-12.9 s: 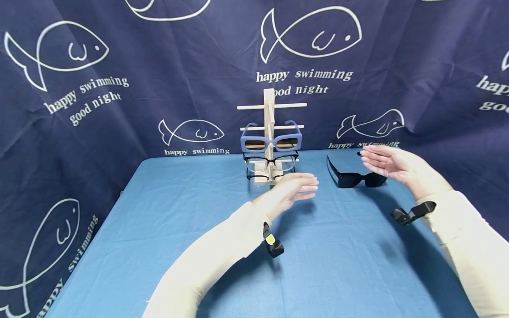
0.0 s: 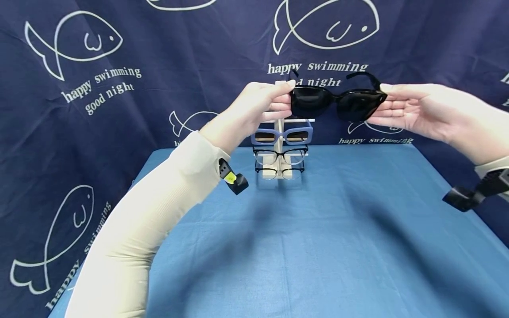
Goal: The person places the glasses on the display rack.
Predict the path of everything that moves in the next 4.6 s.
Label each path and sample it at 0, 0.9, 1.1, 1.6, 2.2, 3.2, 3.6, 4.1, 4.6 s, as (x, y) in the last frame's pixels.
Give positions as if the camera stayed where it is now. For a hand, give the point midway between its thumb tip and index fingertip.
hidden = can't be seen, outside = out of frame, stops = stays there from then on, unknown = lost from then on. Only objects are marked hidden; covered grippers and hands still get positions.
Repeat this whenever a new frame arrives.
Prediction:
black sunglasses: (336, 101) (311, 93) (307, 92) (298, 93) (289, 102) (286, 108) stops
left hand: (297, 86) (277, 80) (274, 80) (265, 82) (260, 92) (257, 100) stops
right hand: (387, 90) (357, 81) (353, 80) (340, 80) (328, 89) (321, 97) stops

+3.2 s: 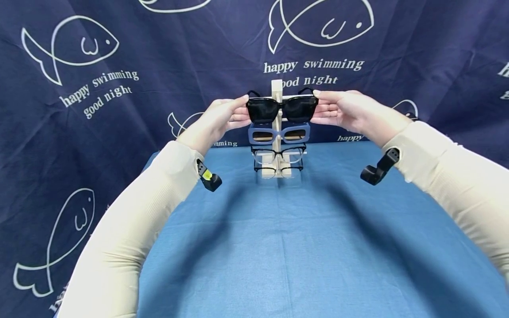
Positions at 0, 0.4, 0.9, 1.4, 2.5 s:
left hand: (253, 100) (253, 102) (252, 101) (251, 102) (245, 116)
right hand: (316, 95) (315, 97) (315, 97) (316, 96) (332, 106)

